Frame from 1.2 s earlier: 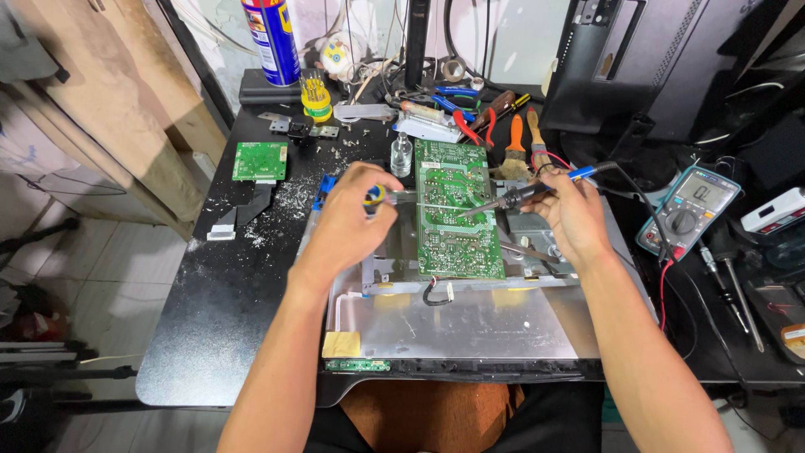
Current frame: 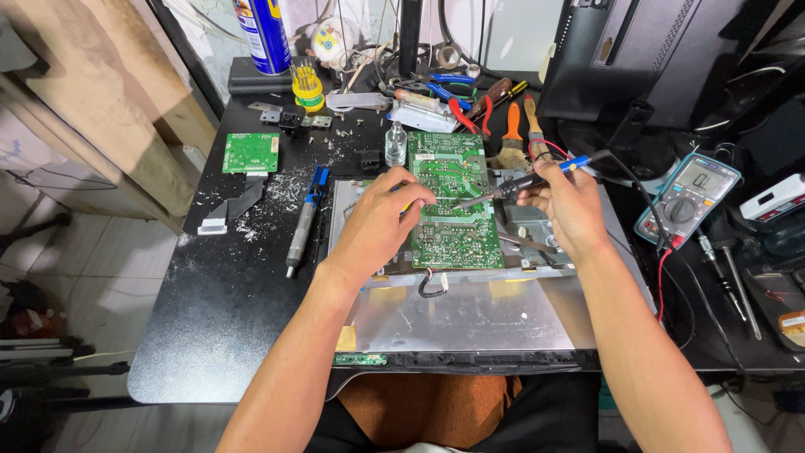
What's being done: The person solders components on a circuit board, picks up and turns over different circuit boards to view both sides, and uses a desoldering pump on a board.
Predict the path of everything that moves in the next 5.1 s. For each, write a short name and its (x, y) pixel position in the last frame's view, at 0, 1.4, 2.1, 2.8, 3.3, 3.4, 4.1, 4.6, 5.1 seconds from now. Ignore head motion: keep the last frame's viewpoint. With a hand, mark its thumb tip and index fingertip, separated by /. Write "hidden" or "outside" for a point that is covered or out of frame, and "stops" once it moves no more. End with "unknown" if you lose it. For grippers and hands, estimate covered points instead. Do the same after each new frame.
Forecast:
blue and silver desoldering pump: (307, 219) (307, 219) (298, 213) (297, 174) (344, 127) (370, 127) (389, 152) (388, 148) (399, 151)
left hand: (423, 206)/(430, 201) (376, 203)/(376, 170) (297, 196)/(292, 175) (305, 178)/(303, 182) (324, 105)/(346, 88) (350, 109)/(359, 91) (375, 136)/(373, 119) (367, 131)/(368, 118) (386, 136)/(380, 122)
right hand: (540, 163)/(534, 166) (549, 158)/(540, 162) (550, 154)/(547, 155) (548, 160)/(543, 161) (543, 166)/(537, 169) stops

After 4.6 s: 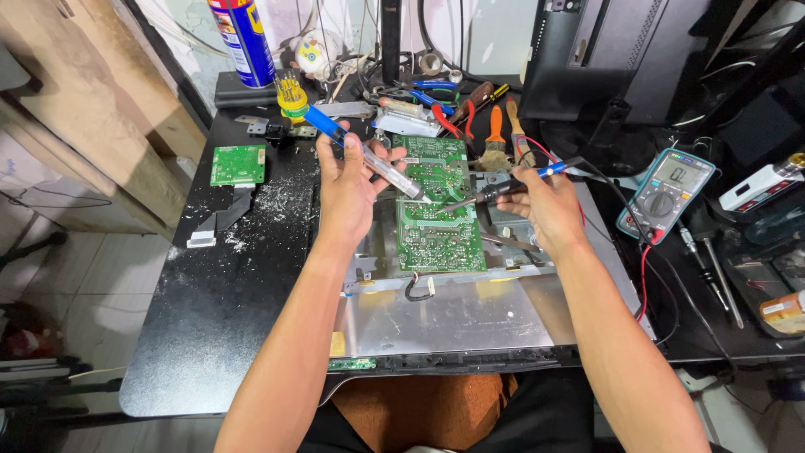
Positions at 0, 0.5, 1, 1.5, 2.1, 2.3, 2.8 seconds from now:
blue and black soldering iron: (509, 186) (510, 186) (509, 185) (510, 185) (534, 170) (532, 168) (542, 164)
blue and silver desoldering pump: (366, 155) (376, 157) (382, 159) (396, 158) (315, 139) (245, 150) (219, 159)
left hand: (348, 138)/(349, 126) (367, 143)/(361, 129) (378, 146)/(372, 132) (401, 154)/(392, 133) (266, 124)/(312, 106) (166, 140)/(243, 140) (212, 142)/(227, 146)
right hand: (519, 170)/(515, 174) (519, 170)/(515, 173) (518, 169)/(515, 174) (520, 168)/(516, 172) (552, 153)/(547, 158) stops

